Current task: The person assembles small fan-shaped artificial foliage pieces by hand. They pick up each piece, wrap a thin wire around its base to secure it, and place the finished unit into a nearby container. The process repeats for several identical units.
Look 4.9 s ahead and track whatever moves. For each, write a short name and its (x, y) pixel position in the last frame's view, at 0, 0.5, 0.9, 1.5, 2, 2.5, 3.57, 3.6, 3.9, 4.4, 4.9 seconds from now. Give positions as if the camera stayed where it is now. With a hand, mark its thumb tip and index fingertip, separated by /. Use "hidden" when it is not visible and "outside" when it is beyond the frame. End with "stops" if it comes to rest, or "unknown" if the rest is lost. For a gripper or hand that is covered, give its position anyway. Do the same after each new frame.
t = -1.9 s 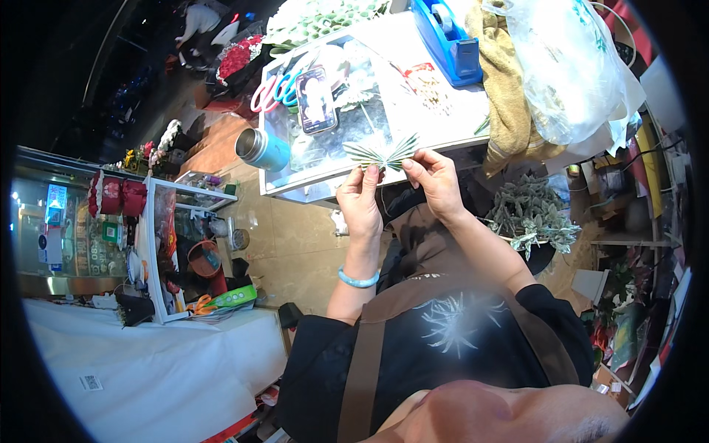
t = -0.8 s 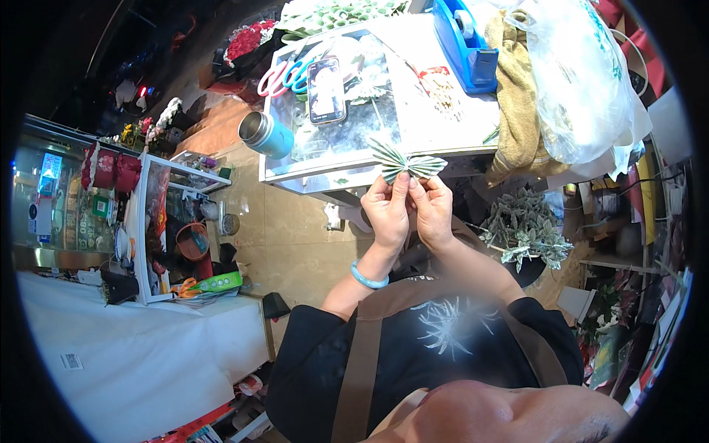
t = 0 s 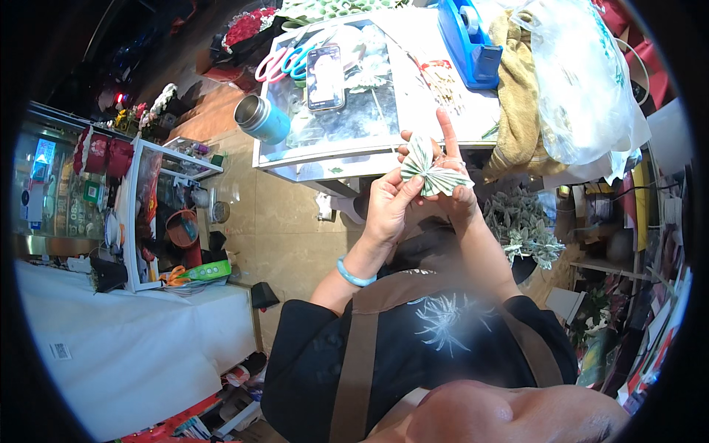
green pleated paper fan with wire stem: (428, 174) (428, 173) (428, 170) (400, 161) (405, 159) (391, 152) (379, 138) (378, 137) (384, 124) (373, 123) (377, 122)
left hand: (418, 178)/(427, 175) (421, 180)/(428, 172) (421, 178)/(425, 172) (392, 166)/(396, 162) (402, 168)/(404, 162) (390, 162)/(392, 154) (395, 166)/(403, 159) (394, 166)/(402, 159) (393, 164)/(400, 158) (385, 165)/(391, 158) (385, 164)/(391, 158)
right hand: (462, 194)/(438, 112) (458, 178)/(440, 117) (457, 167)/(442, 116) (435, 161)/(431, 149) (438, 154)/(437, 155) (396, 197)/(389, 196) (406, 180)/(400, 175) (405, 181)/(400, 175) (403, 180)/(399, 172) (457, 106)/(462, 101) (476, 116)/(478, 114)

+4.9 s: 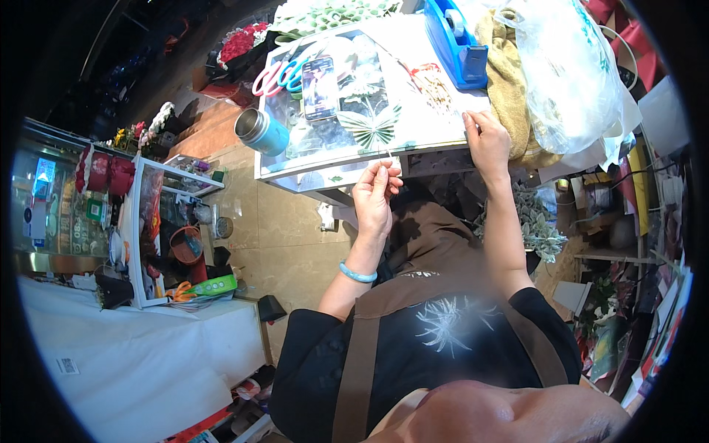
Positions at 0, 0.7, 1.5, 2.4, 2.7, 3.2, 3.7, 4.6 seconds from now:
green pleated paper fan with wire stem: (372, 128) (379, 124) (371, 100) (434, 100) (446, 120) (441, 111) (434, 113) (421, 110)
thin wooden stick: hidden (563, 166) (431, 196) (417, 208) (416, 207) (415, 211) (416, 216) (403, 213)
left hand: (383, 169)/(389, 163) (388, 167)/(394, 161) (392, 143)/(400, 134) (419, 150)/(425, 139) (427, 156)/(434, 149) (430, 164)/(437, 155) (429, 166)/(432, 159) (415, 168)/(416, 157)
right hand: (467, 116)/(469, 114) (630, 198)/(620, 185) (421, 178)/(419, 162) (440, 153)/(433, 141) (433, 148)/(425, 145) (440, 144)/(429, 151) (437, 147)/(427, 154) (428, 141)/(416, 143)

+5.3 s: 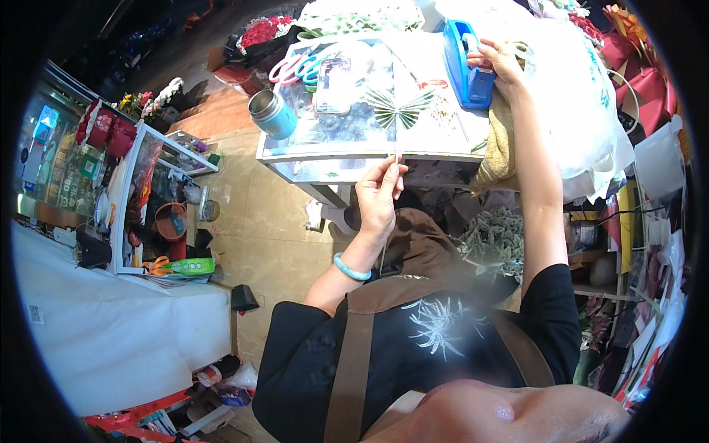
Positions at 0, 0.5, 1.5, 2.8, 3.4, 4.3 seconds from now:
green pleated paper fan with wire stem: (398, 111) (400, 109) (401, 105) (440, 129) (451, 130) (459, 123)
thin wooden stick: (390, 216) (391, 209) (392, 212) (403, 217) (405, 218) (408, 219)
piece of clear tape: (473, 61) (487, 77) (435, 151) (417, 163) (421, 165) hidden
left hand: (396, 167)/(399, 157) (398, 164)/(403, 154) (398, 160)/(403, 151) (412, 166)/(419, 164) (412, 166)/(419, 164) (428, 174)/(433, 177)
right hand: (480, 46)/(479, 40) (493, 85)/(494, 78) (442, 154)/(437, 152) (422, 165)/(413, 161) (425, 168)/(421, 166) (437, 173)/(432, 173)

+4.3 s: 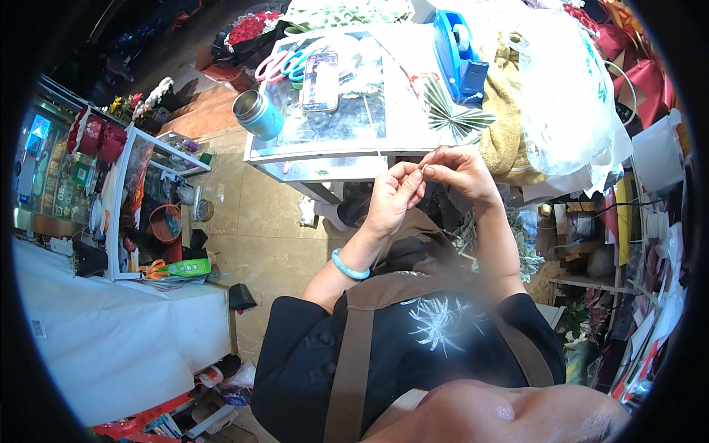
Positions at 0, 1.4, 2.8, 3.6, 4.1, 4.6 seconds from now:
green pleated paper fan with wire stem: (451, 119) (452, 119) (431, 112) (443, 108) (435, 109) (412, 121)
thin wooden stick: (400, 219) (403, 221) (396, 219) (393, 212) stops
left hand: (419, 173)/(425, 175) (418, 174)/(428, 184) (406, 173)/(417, 191) (405, 164)/(414, 171) (407, 168)/(409, 165) (393, 178)/(391, 171)
right hand: (429, 171)/(424, 171) (429, 172)/(426, 169) (421, 171)/(415, 168) (418, 158)/(414, 158) (415, 158)/(411, 157) (403, 169)/(402, 168)

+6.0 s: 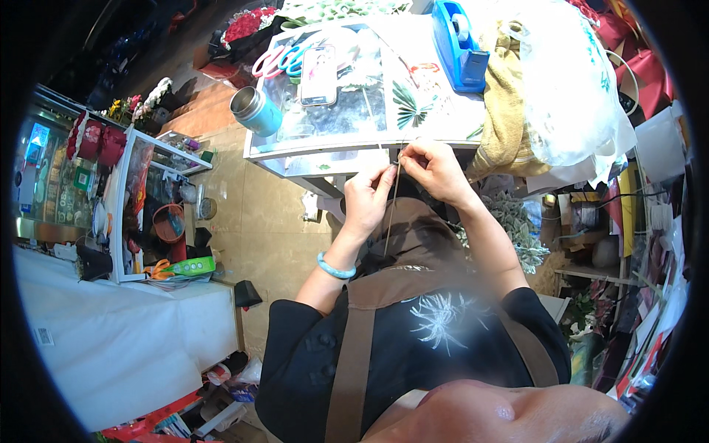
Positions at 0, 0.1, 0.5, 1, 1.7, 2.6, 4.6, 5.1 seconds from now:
green pleated paper fan with wire stem: (412, 111) (415, 111) (409, 115) (412, 111) (442, 114) (461, 98) (468, 109) (432, 90)
thin wooden stick: (393, 203) (394, 202) (393, 202) (393, 204) (391, 198) (394, 193) (393, 194) (407, 210)
left hand: (393, 168)/(391, 166) (394, 166)/(394, 166) (396, 167)/(396, 158) (400, 172)/(399, 159) (408, 167)/(416, 167) (421, 161)/(422, 163) (420, 159)/(424, 166) (416, 167)/(426, 180)
right hand: (403, 162)/(406, 160) (404, 163)/(406, 162) (404, 163)/(406, 159) (403, 166)/(401, 156) (419, 164)/(416, 161) (430, 152)/(428, 151) (430, 154)/(427, 155) (428, 161)/(428, 161)

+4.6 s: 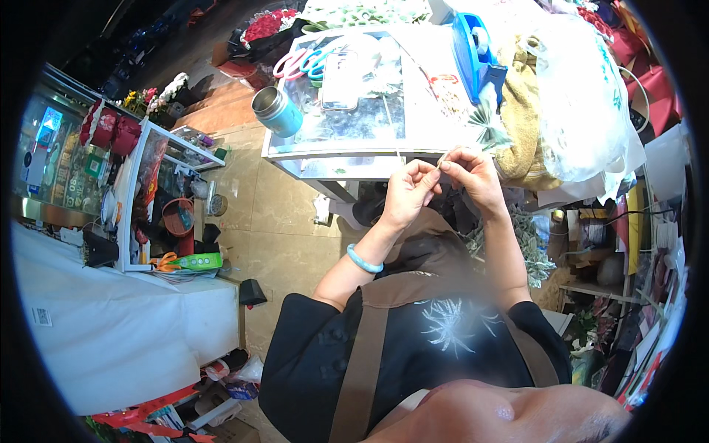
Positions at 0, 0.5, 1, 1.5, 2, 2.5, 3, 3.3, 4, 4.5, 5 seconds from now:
green pleated paper fan with wire stem: (485, 122) (452, 101) (464, 107) (447, 95) (433, 101) (453, 106) (450, 103) (432, 103) (415, 103) (445, 103) (454, 108)
thin wooden stick: (409, 202) (422, 218) (419, 217) (429, 215) (431, 215) (425, 213) (424, 211) (422, 209) (417, 209) (421, 210) (425, 212)
left hand: (436, 169)/(440, 175) (433, 176)/(442, 189) (431, 173)/(440, 187) (436, 172)/(449, 183) (439, 154)/(448, 154) (438, 149)/(438, 145) (433, 140)/(433, 135) (426, 134)/(428, 129) (416, 127)/(415, 123) (349, 95)/(339, 79) (323, 57)/(317, 42)
right hand: (446, 164)/(444, 165) (445, 171)/(445, 171) (444, 166)/(435, 165) (449, 163)/(447, 169) (441, 168)/(435, 167) (434, 165)/(434, 159) (434, 163)/(433, 160) (427, 167)/(429, 166) (420, 167)/(423, 167) (423, 164)/(430, 167) (428, 167)/(434, 169)

